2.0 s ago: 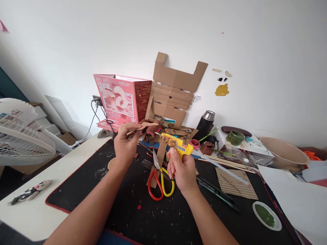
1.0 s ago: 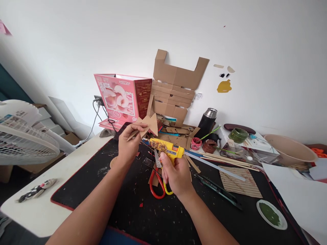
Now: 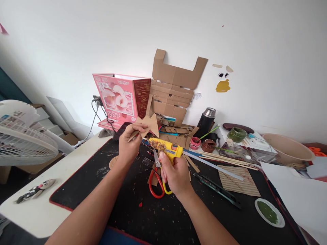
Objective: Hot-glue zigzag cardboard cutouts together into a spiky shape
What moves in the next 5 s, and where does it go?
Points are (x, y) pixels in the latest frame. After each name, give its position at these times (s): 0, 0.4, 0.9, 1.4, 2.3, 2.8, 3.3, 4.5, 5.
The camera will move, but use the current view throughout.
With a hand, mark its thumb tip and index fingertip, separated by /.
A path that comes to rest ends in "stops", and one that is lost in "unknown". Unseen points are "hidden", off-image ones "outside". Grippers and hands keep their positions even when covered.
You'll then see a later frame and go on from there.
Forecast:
spiky zigzag cardboard cutout: (145, 127) (144, 126) (143, 126) (142, 125) (142, 125) (142, 125) (142, 125) (142, 125) (137, 123)
left hand: (143, 133)/(144, 132) (142, 133)/(143, 132) (140, 133)/(143, 131) (137, 133)/(142, 131) (137, 133)/(142, 132) (137, 133)/(141, 132) (137, 132)/(141, 132) (137, 133)/(142, 132) (134, 131)/(137, 129)

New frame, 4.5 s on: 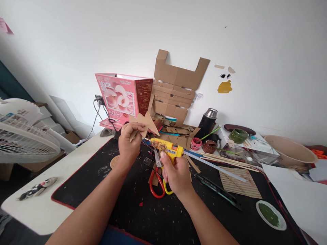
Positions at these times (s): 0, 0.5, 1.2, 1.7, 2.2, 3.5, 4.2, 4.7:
yellow hot glue gun: (167, 148) (165, 148) (146, 172) (138, 179) stops
spiky zigzag cardboard cutout: (143, 125) (138, 123) (138, 123) (146, 125) (151, 127) (156, 129) (150, 126) (139, 120)
left hand: (138, 132)/(143, 132) (135, 130)/(138, 129) (136, 129)/(140, 128) (144, 130)/(151, 129) (150, 133)/(156, 132) (155, 140)/(165, 139) (151, 137)/(160, 135) (140, 130)/(147, 129)
right hand: (161, 152)/(162, 168) (160, 152)/(162, 167) (150, 176)/(151, 172) (147, 171)/(146, 171) (162, 149)/(159, 155) (167, 147)/(166, 155) (169, 148)/(172, 157) (171, 144)/(173, 156)

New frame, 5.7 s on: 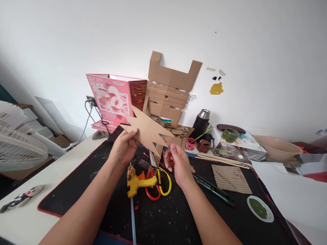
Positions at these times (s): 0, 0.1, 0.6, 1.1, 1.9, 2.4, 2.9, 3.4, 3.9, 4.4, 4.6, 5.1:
spiky zigzag cardboard cutout: (148, 130) (148, 130) (162, 138) (156, 141) (155, 142) (155, 141) (155, 139) (140, 130) (146, 135) (148, 134) stops
left hand: (139, 129)/(137, 125) (139, 130)/(137, 125) (155, 140)/(154, 135) (136, 125)/(136, 131) (127, 121)/(134, 128) (125, 120)/(133, 128) (150, 135)/(149, 130) (142, 132)/(140, 131) (149, 139)/(153, 135) (149, 140)/(157, 137) stops
right hand: (172, 143)/(165, 146) (173, 143)/(164, 149) (163, 147)/(164, 161) (159, 151)/(161, 164) (158, 152)/(160, 165) (158, 152)/(160, 166) (157, 153)/(159, 165) (161, 148)/(158, 155) (160, 150)/(157, 157) (164, 147)/(161, 156) (169, 145)/(163, 154) (165, 146)/(160, 156)

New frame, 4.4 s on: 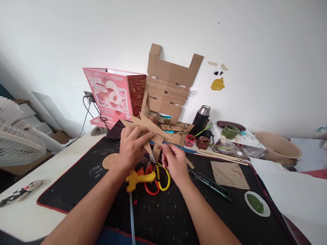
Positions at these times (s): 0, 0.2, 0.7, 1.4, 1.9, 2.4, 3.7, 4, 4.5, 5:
spiky zigzag cardboard cutout: (147, 130) (147, 129) (147, 128) (146, 128) (143, 131) (143, 133) (143, 134) stops

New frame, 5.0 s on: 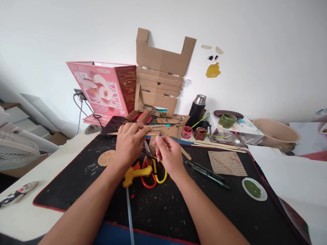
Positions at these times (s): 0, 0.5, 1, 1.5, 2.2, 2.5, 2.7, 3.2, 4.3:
spiky zigzag cardboard cutout: (136, 130) (135, 130) (134, 127) (131, 126) (131, 126) (131, 125) (131, 125) (132, 125) (133, 127)

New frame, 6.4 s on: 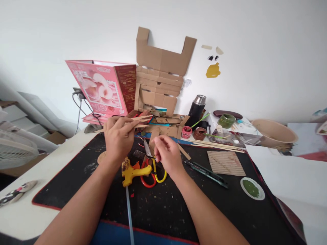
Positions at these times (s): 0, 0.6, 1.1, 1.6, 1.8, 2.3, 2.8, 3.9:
yellow hot glue gun: (129, 173) (127, 173) (128, 171) (138, 146) (156, 129) (159, 130) (162, 131) (161, 132)
spiky zigzag cardboard cutout: (130, 123) (122, 120) (120, 119) (114, 118) (116, 118) (129, 123) (131, 123) (128, 121)
left hand: (134, 124)/(142, 120) (124, 119)/(129, 116) (124, 120)/(129, 115) (117, 118)/(120, 113) (120, 119)/(123, 115) (133, 123)/(139, 119) (134, 122)/(140, 119) (130, 121)/(137, 118)
right hand: (155, 137)/(152, 145) (127, 185)/(130, 168) (134, 175)/(136, 167) (139, 152)/(142, 147) (158, 134)/(161, 141) (161, 132)/(152, 137) (159, 133)/(153, 142) (158, 133)/(156, 146)

